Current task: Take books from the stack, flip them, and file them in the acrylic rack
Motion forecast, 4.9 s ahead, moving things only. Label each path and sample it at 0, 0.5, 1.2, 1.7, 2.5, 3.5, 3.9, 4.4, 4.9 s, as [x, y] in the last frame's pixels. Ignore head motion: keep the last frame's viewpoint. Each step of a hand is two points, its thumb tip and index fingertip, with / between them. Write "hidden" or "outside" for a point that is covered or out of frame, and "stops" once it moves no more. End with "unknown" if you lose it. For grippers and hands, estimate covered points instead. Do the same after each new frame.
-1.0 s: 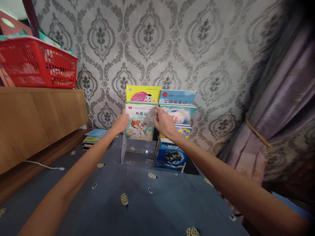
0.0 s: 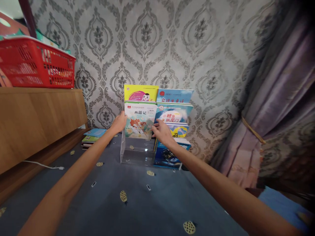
left hand: [126, 116]/[127, 116] [126, 116]/[126, 117] [125, 116]/[126, 116] [126, 117]/[126, 117] [127, 102]/[129, 102] [125, 118]/[126, 114] [128, 120]/[128, 119] [127, 120]/[127, 120] [124, 120]/[123, 113]
right hand: [152, 126]/[152, 120] [144, 130]/[148, 125] [144, 130]/[149, 125] [146, 133]/[148, 127] [146, 149]/[147, 139] [139, 172]/[142, 170] [139, 171]/[141, 172] [139, 171]/[141, 173] [143, 136]/[148, 130]

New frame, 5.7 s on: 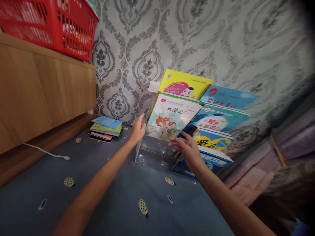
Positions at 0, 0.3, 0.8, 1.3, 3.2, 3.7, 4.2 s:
left hand: [144, 124]/[145, 113] [141, 127]/[144, 118] [147, 129]/[150, 118] [147, 129]/[150, 118] unknown
right hand: [174, 136]/[179, 129] [169, 139]/[171, 130] [180, 95]/[179, 98] [174, 94]/[171, 94] [159, 189]/[154, 181] stops

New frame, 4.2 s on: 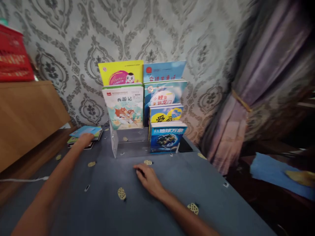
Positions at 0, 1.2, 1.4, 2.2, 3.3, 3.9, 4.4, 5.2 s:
light blue book with girl on the cover: hidden [83, 148] [85, 153] [96, 173] [90, 187] [111, 193] [152, 210] [193, 219]
right hand: [137, 172]/[131, 169] [135, 172]/[129, 170] [135, 172]/[128, 170] [144, 171]/[138, 171] [164, 173]/[158, 173] [162, 172]/[155, 172] [164, 169]/[158, 168] [163, 215]/[151, 194]

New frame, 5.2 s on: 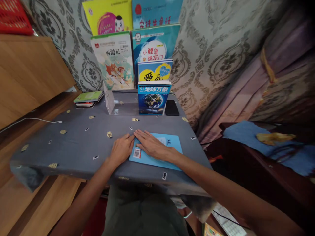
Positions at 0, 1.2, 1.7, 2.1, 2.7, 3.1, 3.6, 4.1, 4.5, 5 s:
light blue book with girl on the cover: [156, 149] [157, 151] [158, 168] [156, 148] [151, 140] stops
left hand: [133, 139]/[134, 139] [143, 170]/[145, 144] [135, 175]/[143, 159] [132, 155]/[137, 155] [134, 142]/[133, 141] [136, 126]/[140, 124] [138, 125]/[143, 121] stops
right hand: [136, 145]/[132, 135] [169, 174]/[166, 149] [179, 183]/[167, 168] [172, 144]/[169, 139] [159, 125]/[160, 130] [163, 126]/[160, 124] [152, 127]/[146, 124] [157, 126]/[150, 122] [157, 124]/[151, 122] [164, 120]/[159, 118]

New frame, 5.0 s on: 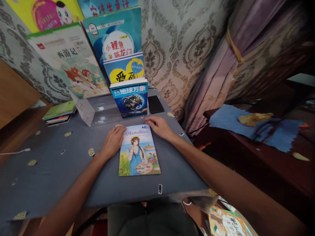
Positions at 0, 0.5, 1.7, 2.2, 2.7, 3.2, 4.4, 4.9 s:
light blue book with girl on the cover: [138, 150] [138, 150] [137, 145] [135, 143] [135, 143] [137, 143] [133, 148] [133, 147]
left hand: [122, 133]/[127, 130] [133, 136]/[136, 129] [143, 169]/[158, 168] [127, 144]/[132, 136] [122, 143]/[128, 134] [122, 143]/[128, 134] [149, 135]/[141, 124] [151, 137]/[142, 121]
right hand: [149, 122]/[143, 120] [149, 122]/[143, 121] [147, 125]/[141, 122] [135, 139]/[135, 132] [125, 155]/[124, 142] [141, 132]/[140, 123] [151, 118]/[147, 118] [147, 120]/[147, 124]

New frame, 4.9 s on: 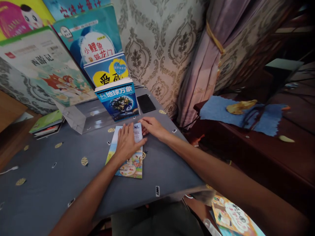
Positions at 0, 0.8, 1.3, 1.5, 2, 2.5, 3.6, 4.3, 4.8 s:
left hand: [145, 138]/[134, 123] [141, 140]/[134, 120] [142, 140]/[135, 121] [141, 139]/[135, 120] [140, 139]/[135, 121] [141, 141]/[138, 126] [133, 171]/[138, 161] [123, 151]/[123, 139] [114, 141]/[114, 132]
right hand: [139, 121]/[139, 125] [141, 117]/[138, 119] [141, 115]/[139, 118] [139, 115]/[138, 118] [140, 117]/[134, 118] [140, 123]/[140, 128] [135, 152]/[132, 150] [130, 154]/[128, 139] [123, 136]/[122, 127]

